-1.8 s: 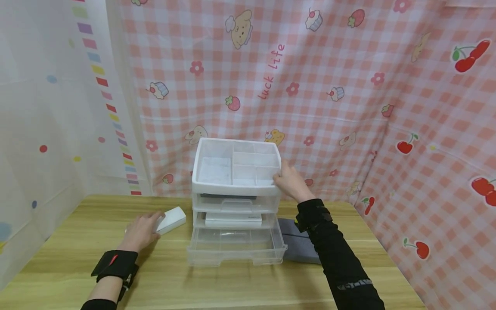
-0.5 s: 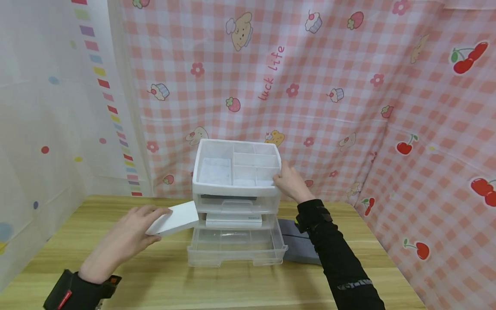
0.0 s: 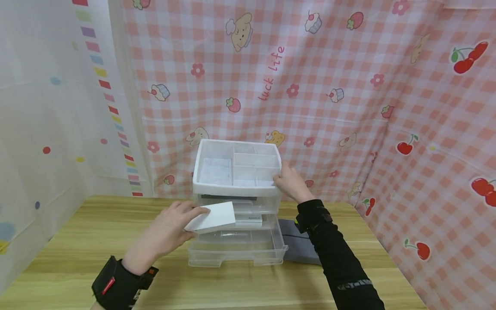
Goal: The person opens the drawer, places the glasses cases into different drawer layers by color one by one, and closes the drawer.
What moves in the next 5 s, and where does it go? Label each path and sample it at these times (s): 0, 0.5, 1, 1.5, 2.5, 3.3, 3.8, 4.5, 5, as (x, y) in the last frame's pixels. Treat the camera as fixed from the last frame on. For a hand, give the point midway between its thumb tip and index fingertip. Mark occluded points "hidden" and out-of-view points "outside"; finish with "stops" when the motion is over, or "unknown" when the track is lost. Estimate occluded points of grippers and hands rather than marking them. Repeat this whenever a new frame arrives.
white rectangular glasses case: (210, 218) (237, 225) (244, 233) (240, 235) (238, 235) (232, 234) (232, 234) (232, 234) hidden
clear plastic drawer: (237, 245) (237, 245) (237, 245) (237, 245) (237, 245) (237, 245) (237, 247) (237, 234) (235, 223)
left hand: (203, 220) (231, 225) (240, 232) (237, 234) (241, 227) (252, 264) (239, 251) (238, 233) (237, 220)

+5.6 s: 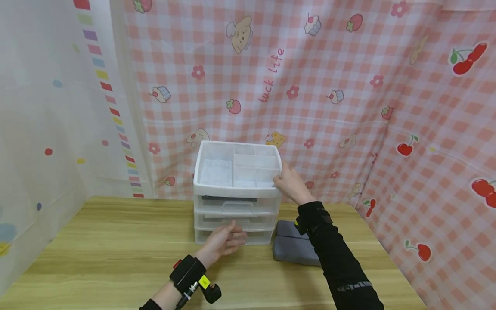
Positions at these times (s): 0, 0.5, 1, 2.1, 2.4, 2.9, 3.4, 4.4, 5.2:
clear plastic drawer: (236, 238) (236, 238) (236, 238) (236, 237) (235, 238) (235, 239) (234, 244) (235, 259) (234, 261)
left hand: (240, 222) (213, 169) (201, 167) stops
right hand: (276, 167) (276, 168) (276, 168) (246, 234) (245, 235) (240, 235) (237, 245) (241, 273) (250, 249)

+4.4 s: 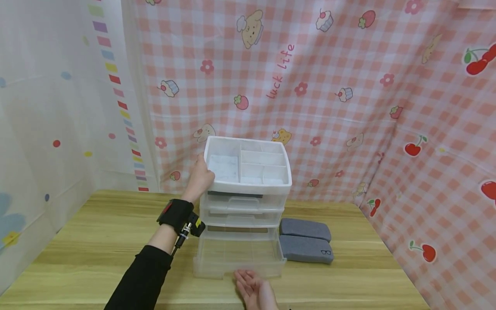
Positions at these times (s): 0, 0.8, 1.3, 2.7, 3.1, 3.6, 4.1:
gray glasses case: (305, 249) (305, 249) (305, 249) (302, 246) (308, 236) (301, 229) (273, 232)
right hand: (245, 268) (256, 245) (288, 231) (297, 243) (306, 233) (300, 227) (273, 231)

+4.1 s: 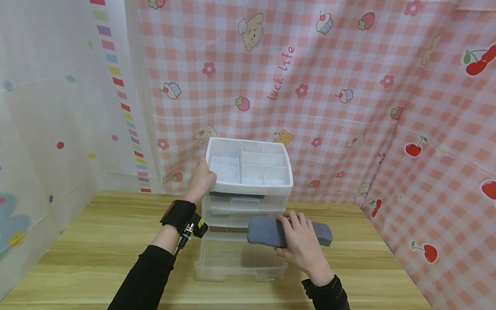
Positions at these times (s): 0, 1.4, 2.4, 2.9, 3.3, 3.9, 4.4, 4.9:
gray glasses case: (274, 232) (239, 247) (243, 237) stops
gray glasses case: (320, 232) (320, 232) (320, 232) (320, 232) (305, 230) (305, 230) (307, 235) (293, 230)
right hand: (274, 231) (237, 245) (244, 232) (267, 230) (290, 223) (297, 228) (301, 231) (288, 228)

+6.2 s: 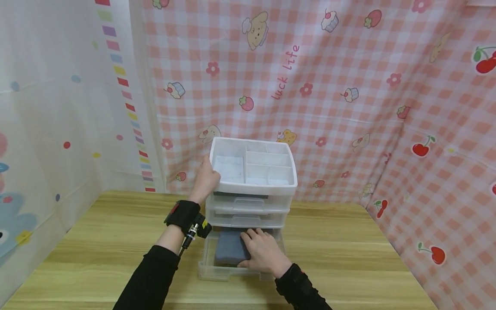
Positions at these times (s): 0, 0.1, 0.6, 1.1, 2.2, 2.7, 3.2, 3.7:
clear plastic drawer: (244, 261) (244, 261) (244, 261) (244, 261) (245, 257) (244, 243) (245, 235) (245, 235)
right hand: (239, 245) (239, 246) (239, 249) (238, 256) (245, 260) (243, 242) (244, 230) (243, 230)

